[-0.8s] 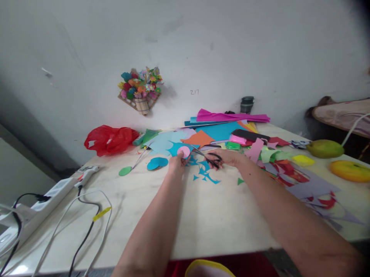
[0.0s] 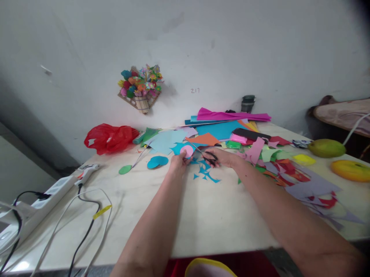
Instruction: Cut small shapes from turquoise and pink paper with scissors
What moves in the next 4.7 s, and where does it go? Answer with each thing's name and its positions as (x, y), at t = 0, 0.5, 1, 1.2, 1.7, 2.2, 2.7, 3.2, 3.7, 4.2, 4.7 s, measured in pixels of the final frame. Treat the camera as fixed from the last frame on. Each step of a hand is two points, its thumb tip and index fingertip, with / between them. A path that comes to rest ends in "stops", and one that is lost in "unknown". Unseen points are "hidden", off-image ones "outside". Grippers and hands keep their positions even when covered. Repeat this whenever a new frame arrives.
pink paper circle: (187, 152) (187, 151) (188, 152) (188, 152) (189, 153) (191, 153) (189, 152) (188, 153) (192, 155) stops
jagged turquoise paper: (180, 148) (183, 144) (185, 144) (186, 143) (188, 144) (190, 144) (189, 144) (187, 144) (191, 145) stops
left hand: (186, 151)/(184, 149) (186, 150)/(184, 149) (188, 150)/(186, 149) (188, 151)/(187, 149) (188, 151)/(188, 149) (190, 151)/(190, 150) (189, 151)/(189, 150) (188, 152)/(188, 150) (192, 153)/(193, 152) (192, 154)/(194, 153) (193, 155)/(196, 154)

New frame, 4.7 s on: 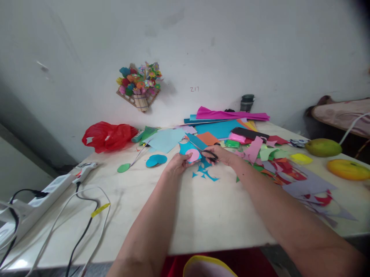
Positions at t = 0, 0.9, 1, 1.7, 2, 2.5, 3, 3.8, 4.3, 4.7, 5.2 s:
black-handled scissors: (204, 153) (207, 144) (208, 145) (202, 145) (203, 145) (199, 152) (202, 154) stops
pink paper circle: (193, 155) (191, 152) (191, 152) (193, 153) (191, 151) (182, 146) (185, 148) stops
jagged turquoise paper: (191, 145) (190, 144) (190, 144) (190, 143) (188, 143) (175, 144) (179, 143) stops
left hand: (192, 154)/(195, 153) (192, 150)/(191, 152) (192, 150)/(191, 152) (195, 150)/(192, 154) (192, 148)/(190, 151) (182, 144)/(181, 145) (186, 145)/(183, 148) stops
right hand: (201, 156)/(206, 159) (200, 148)/(203, 145) (200, 147)/(203, 144) (198, 152)/(198, 145) (197, 150)/(200, 144) (192, 152)/(198, 156) (195, 155)/(201, 158) (196, 155)/(203, 159) (196, 156)/(204, 159) (197, 157)/(202, 159) (199, 153)/(201, 156)

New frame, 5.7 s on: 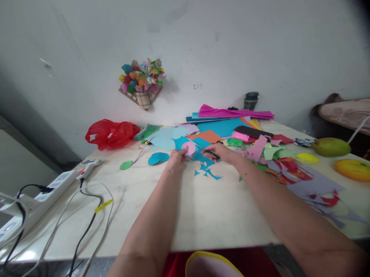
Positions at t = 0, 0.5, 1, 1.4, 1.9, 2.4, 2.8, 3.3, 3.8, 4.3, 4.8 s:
left hand: (190, 146)/(188, 148) (191, 147)/(189, 149) (191, 148)/(191, 148) (192, 148)/(192, 149) (192, 149)/(193, 148) (193, 148)/(193, 148) (193, 149)/(193, 149) (192, 150)/(193, 150) (192, 151)/(192, 153) (193, 152)/(191, 155) (192, 154)/(191, 157)

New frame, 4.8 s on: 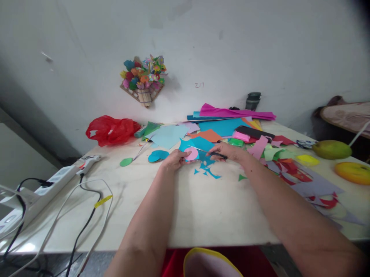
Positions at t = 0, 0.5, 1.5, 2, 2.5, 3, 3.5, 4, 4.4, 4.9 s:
black-handled scissors: (211, 153) (221, 148) (210, 161) (210, 161) (210, 161) (210, 161) (210, 161) (208, 155) (211, 150) (204, 151)
pink paper circle: (191, 154) (193, 156) (197, 159) (196, 153) (194, 151) (195, 151) (190, 149) (186, 147) (182, 147) (180, 147)
jagged turquoise paper: (190, 144) (192, 145) (196, 148) (194, 143) (195, 141) (195, 141) (191, 139) (186, 138) (182, 138) (179, 138)
right hand: (208, 159)/(206, 158) (214, 152)/(218, 155) (197, 156)/(206, 155) (197, 150)/(204, 152) (195, 148)/(202, 152) (196, 148)/(203, 152) (210, 148)/(209, 148) (215, 158)/(210, 153) (207, 152)/(208, 150) (199, 152)/(204, 156)

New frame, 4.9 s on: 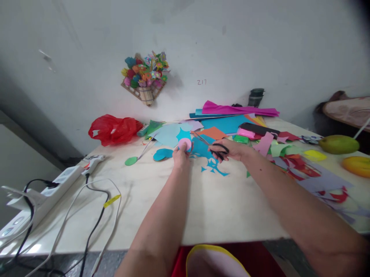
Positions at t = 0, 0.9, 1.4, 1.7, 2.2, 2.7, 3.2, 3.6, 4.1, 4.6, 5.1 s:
pink paper circle: (185, 145) (187, 145) (192, 145) stops
jagged turquoise paper: (184, 135) (186, 136) (191, 135) (192, 135) (195, 135) stops
left hand: (187, 140)/(184, 142) (188, 142)/(186, 143) (193, 142)/(192, 143) stops

